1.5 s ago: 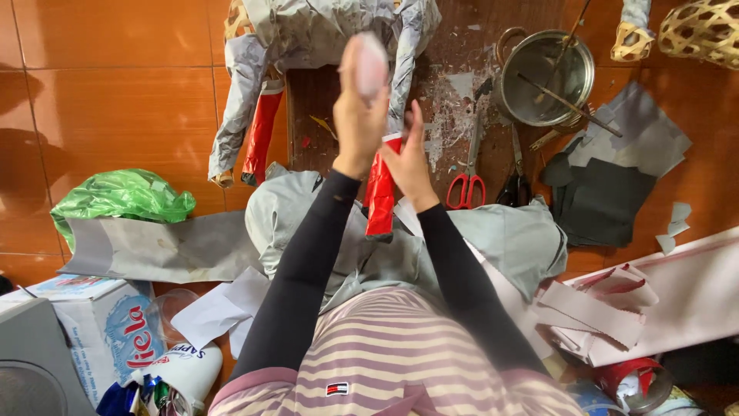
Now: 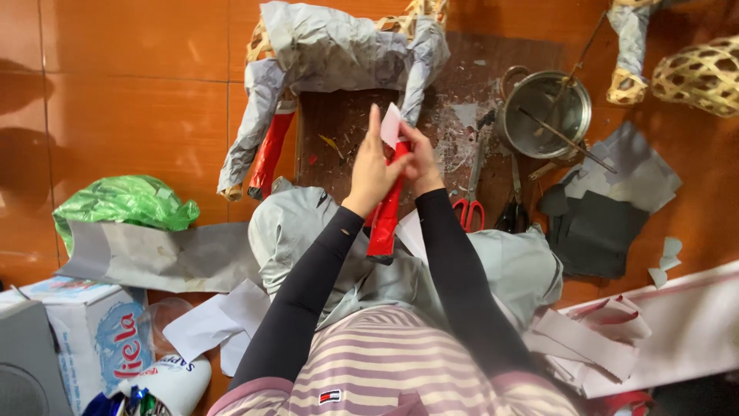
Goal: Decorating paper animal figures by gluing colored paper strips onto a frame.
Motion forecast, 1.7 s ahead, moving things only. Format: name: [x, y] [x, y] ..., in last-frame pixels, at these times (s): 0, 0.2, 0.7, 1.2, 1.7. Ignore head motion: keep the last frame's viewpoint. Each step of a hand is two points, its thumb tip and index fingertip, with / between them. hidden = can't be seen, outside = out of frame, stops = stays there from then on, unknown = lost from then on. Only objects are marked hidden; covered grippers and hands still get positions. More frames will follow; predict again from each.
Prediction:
small red and white paper piece: [391, 125] [404, 131] [409, 134] [394, 136] [392, 138]
thin dark glue stick: [568, 140] [568, 140] [564, 164] [432, 192] [437, 205]
left hand: [409, 157]/[369, 109] [396, 137]/[375, 100] [405, 140]/[408, 128] [385, 136]/[393, 122] [392, 158]/[394, 126]
right hand: [405, 120]/[393, 121] [417, 122]/[409, 114] [557, 178]/[556, 158] [448, 213]/[444, 196] [452, 201]/[450, 189]

